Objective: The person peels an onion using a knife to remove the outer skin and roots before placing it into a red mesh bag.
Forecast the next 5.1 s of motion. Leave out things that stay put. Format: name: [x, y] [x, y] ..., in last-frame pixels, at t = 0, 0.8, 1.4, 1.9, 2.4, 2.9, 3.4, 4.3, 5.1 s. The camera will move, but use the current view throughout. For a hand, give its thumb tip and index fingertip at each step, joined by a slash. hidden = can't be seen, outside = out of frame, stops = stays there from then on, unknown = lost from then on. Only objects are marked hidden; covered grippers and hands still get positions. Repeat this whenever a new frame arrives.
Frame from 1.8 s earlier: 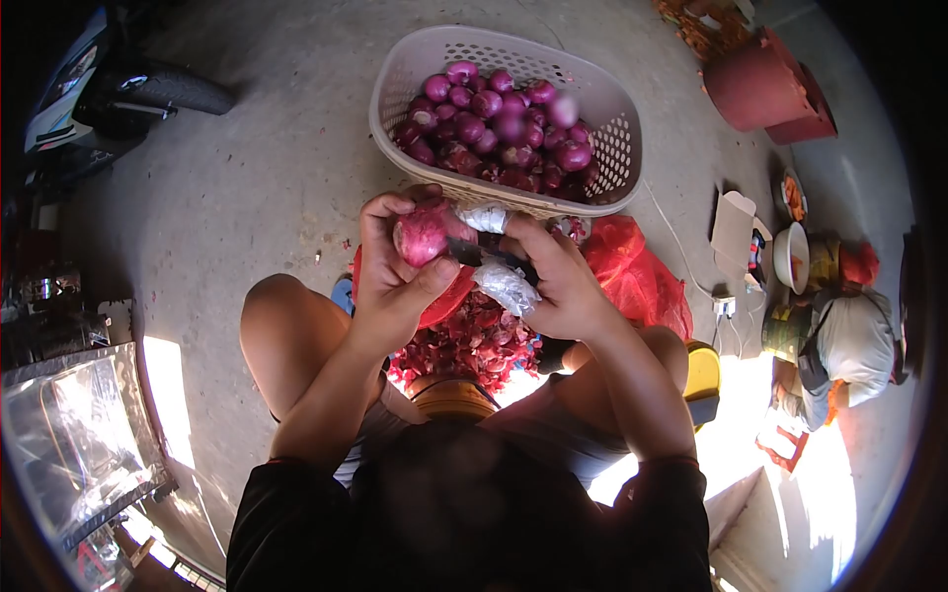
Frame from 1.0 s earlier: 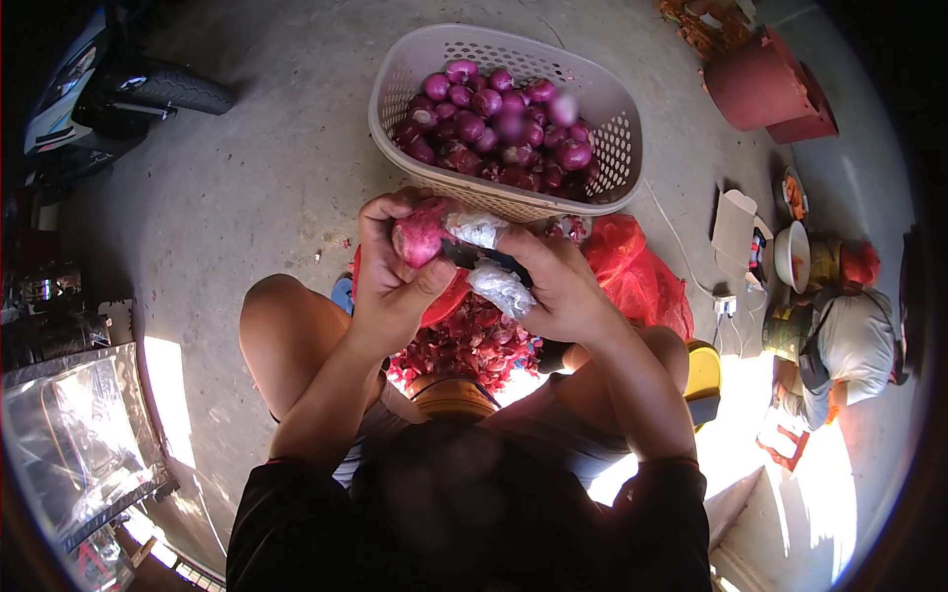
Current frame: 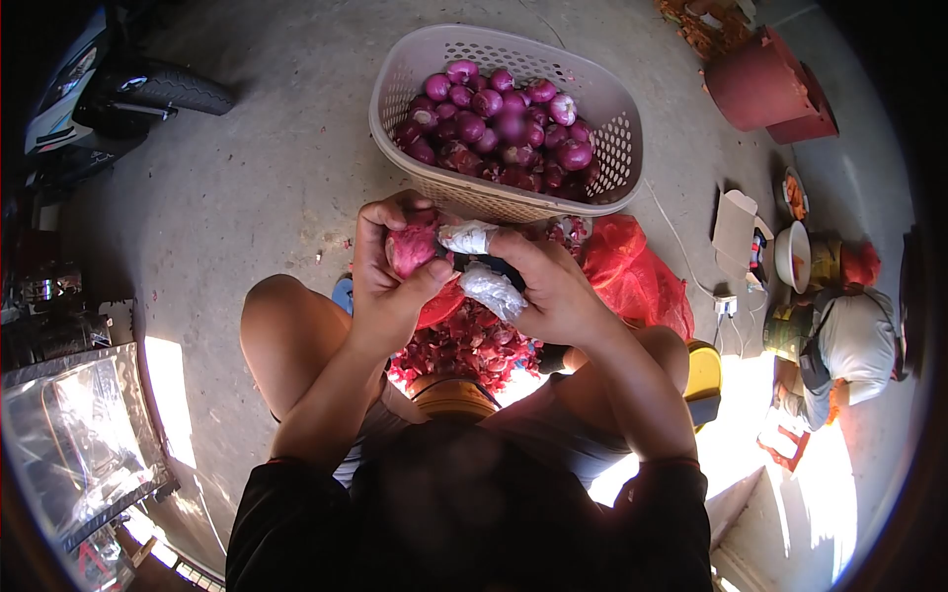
red onion: [416, 244] [415, 253] [434, 249] [426, 242] [437, 225] [430, 225] [430, 222] [436, 226] [436, 226]
small blue-handled knife: [478, 262] [477, 256] [494, 225] [487, 245] [482, 266] [485, 248] [481, 253] [497, 243] [509, 221]
left hand: [446, 269]/[402, 218] [449, 278]/[402, 234] [448, 282]/[406, 215] [460, 277]/[410, 207] [408, 229]/[423, 176] [406, 237]/[416, 180] [406, 240]/[414, 180] [408, 246]/[412, 183] [416, 250]/[417, 185]
right hand: [496, 297]/[466, 232] [488, 295]/[472, 225] [505, 266]/[494, 199] [504, 286]/[492, 214] [505, 298]/[483, 222] [487, 286]/[479, 226] [483, 289]/[475, 228] [499, 278]/[499, 210] [499, 259]/[505, 199]

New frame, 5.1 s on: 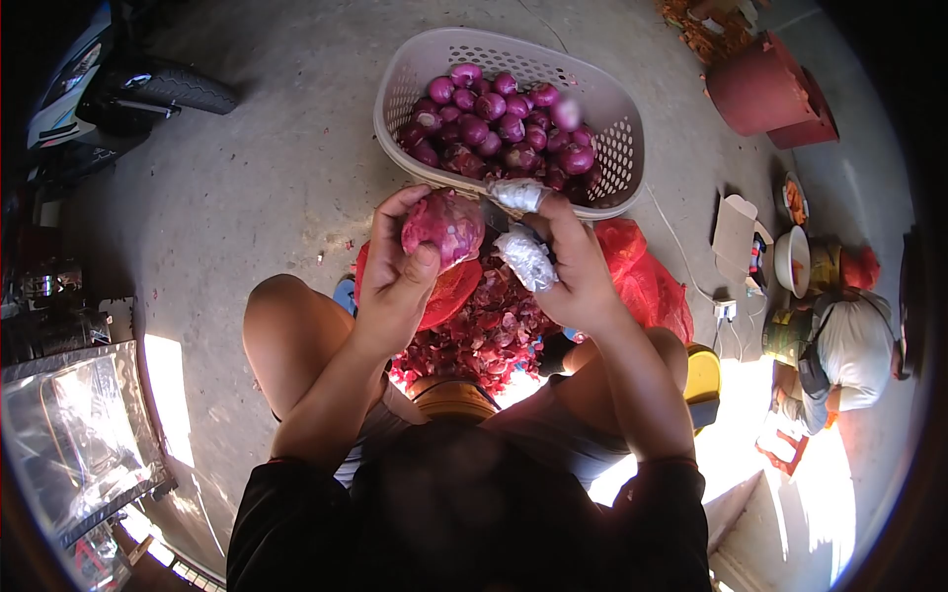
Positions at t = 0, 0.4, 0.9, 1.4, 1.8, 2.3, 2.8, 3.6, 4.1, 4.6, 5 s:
red onion: [443, 228] [441, 223] [468, 223] [490, 200] [471, 187] [480, 163] [467, 178] [470, 186] stops
small blue-handled knife: [514, 223] [497, 247] [532, 242] [553, 240] [538, 212] [539, 201] [519, 201] stops
left hand: [424, 251]/[424, 187] [434, 240]/[432, 185] [455, 235]/[462, 173] [498, 213]/[491, 149] [470, 194]/[469, 135] [472, 184]/[464, 114] [490, 216]/[460, 144] [492, 227]/[468, 147] stops
right hand: [504, 261]/[510, 202] [506, 277]/[497, 219] [521, 275]/[528, 205] [535, 266]/[548, 216] [531, 237]/[533, 192] [529, 232]/[547, 162] [514, 231]/[524, 174] [519, 236]/[517, 182] [520, 242]/[528, 179] [518, 237]/[517, 186] [517, 233]/[515, 186]

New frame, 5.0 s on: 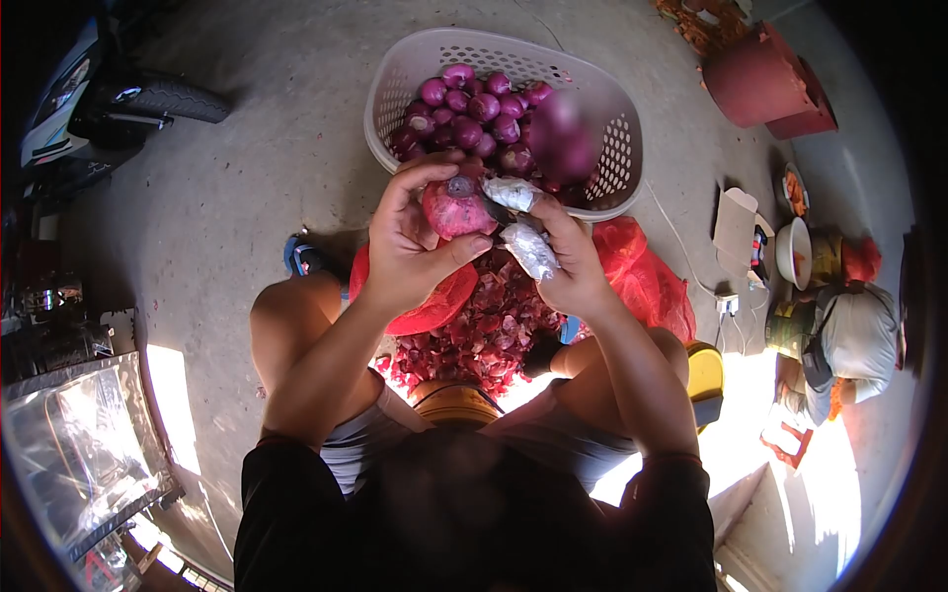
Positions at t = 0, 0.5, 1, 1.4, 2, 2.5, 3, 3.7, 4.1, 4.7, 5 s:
small blue-handled knife: [514, 218] [513, 223] [514, 216] [533, 199] [510, 224] [514, 214] [531, 209] [512, 227] [511, 228] [537, 193] [514, 229]
left hand: [486, 245]/[455, 168] [488, 249]/[457, 171] [489, 250]/[463, 176] [487, 251]/[453, 180] [491, 245]/[458, 178] [488, 244]/[449, 180] [481, 235]/[441, 167] [481, 239]/[467, 187] [479, 238]/[465, 187] [475, 237]/[455, 179] [477, 242]/[456, 176]
right hand: [512, 246]/[508, 198] [508, 255]/[513, 196] [512, 249]/[512, 197] [527, 226]/[535, 175] [507, 252]/[510, 197] [508, 240]/[510, 195] [521, 234]/[517, 187] [510, 257]/[518, 197] [514, 264]/[512, 201] [530, 228]/[531, 178] [519, 262]/[511, 203]

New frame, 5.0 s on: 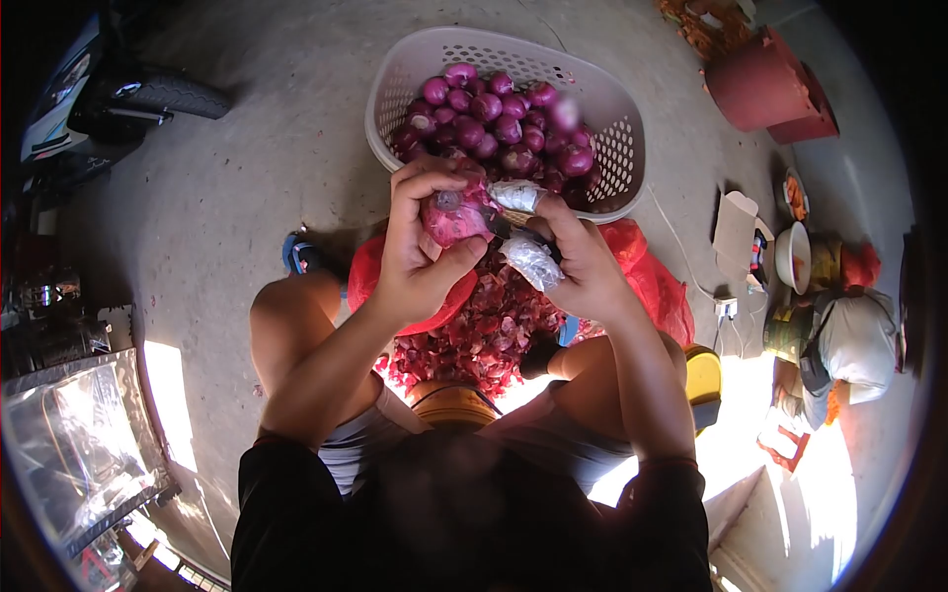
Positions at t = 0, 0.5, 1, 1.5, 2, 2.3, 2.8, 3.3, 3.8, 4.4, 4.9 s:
red onion: [456, 209] [460, 210] [457, 207] [462, 214] [458, 215] [462, 227] [464, 221] [472, 224] [467, 214] [458, 216] [459, 213]
small blue-handled knife: [517, 232] [517, 220] [525, 232] [518, 235] [515, 223] [544, 177] [523, 238] [529, 227] [524, 231] [551, 192] [523, 233]
left hand: [479, 245]/[460, 178] [480, 246]/[457, 177] [477, 243]/[449, 170] [491, 248]/[461, 176] [490, 244]/[462, 182] [492, 257]/[455, 204] [487, 255]/[438, 187] [484, 265]/[470, 182] [477, 248]/[468, 165] [464, 255]/[451, 176] [461, 251]/[447, 165]
right hand: [521, 266]/[515, 206] [522, 254]/[516, 202] [524, 259]/[526, 201] [519, 268]/[518, 208] [507, 253]/[510, 206] [538, 204]/[544, 158] [524, 263]/[523, 205] [529, 260]/[524, 203] [527, 266]/[521, 206] [544, 216]/[536, 173] [525, 263]/[514, 202]

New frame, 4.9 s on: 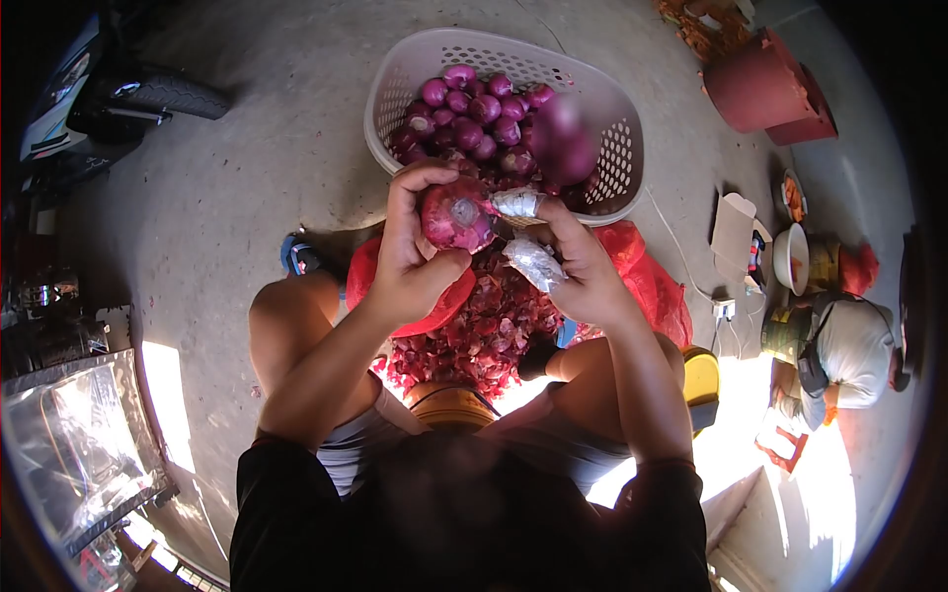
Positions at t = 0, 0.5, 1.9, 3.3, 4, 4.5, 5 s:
red onion: [458, 216] [454, 218] [432, 192] [453, 205] [448, 208] [453, 211] [462, 213]
small blue-handled knife: [521, 235] [515, 227] [541, 207] [507, 236] [518, 253] [520, 272] [520, 246]
left hand: [460, 254]/[446, 168] [482, 247]/[450, 183] [411, 198]/[418, 143] [456, 224]/[435, 164] [485, 255]/[433, 171] [494, 267]/[439, 170] [485, 253]/[445, 171]
right hand: [523, 265]/[513, 204] [509, 260]/[513, 208] [526, 242]/[529, 181] [500, 269]/[509, 202] [520, 279]/[517, 205] [528, 288]/[514, 223] [515, 274]/[524, 206]

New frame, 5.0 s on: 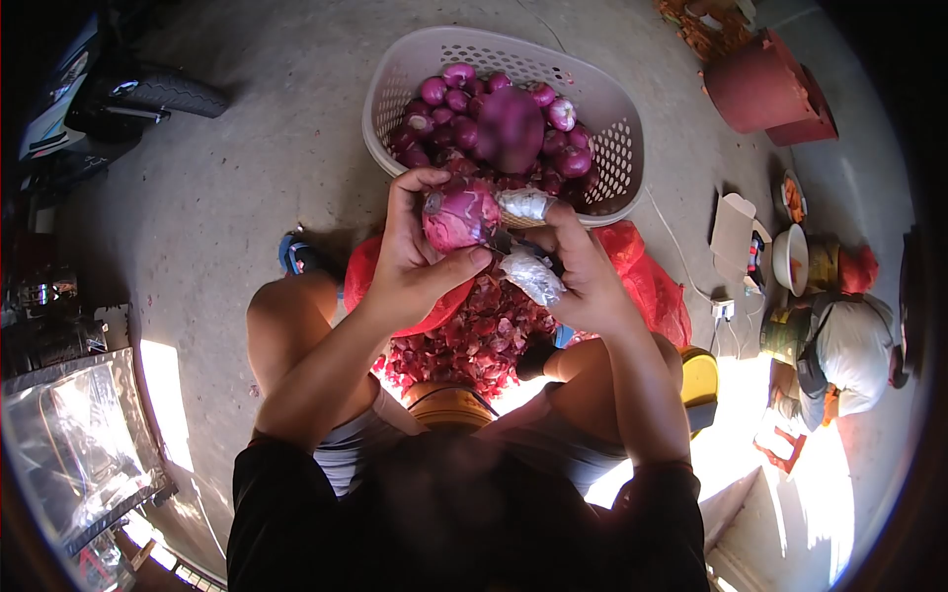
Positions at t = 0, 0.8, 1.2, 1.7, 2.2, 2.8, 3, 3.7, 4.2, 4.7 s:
red onion: [461, 215] [453, 209] [452, 209] [451, 207] [448, 208] [447, 212] [443, 206] [454, 219] [450, 223] [448, 224]
small blue-handled knife: [518, 247] [511, 241] [511, 240] [514, 222] [512, 237] [523, 210] [517, 236] [516, 238] [511, 228] [510, 245]
left hand: [483, 255]/[443, 172] [476, 250]/[435, 171] [478, 250]/[437, 171] [472, 244]/[432, 169] [465, 246]/[424, 169] [458, 244]/[426, 166] [458, 242]/[419, 165] [475, 253]/[437, 176] [470, 254]/[433, 180] [478, 257]/[439, 183]
right hand: [513, 276]/[523, 207] [511, 273]/[512, 215] [511, 273]/[512, 214] [507, 260]/[508, 207] [498, 265]/[508, 208] [510, 241]/[522, 187] [502, 261]/[520, 195] [508, 267]/[512, 205] [501, 258]/[502, 207] [505, 277]/[504, 213]

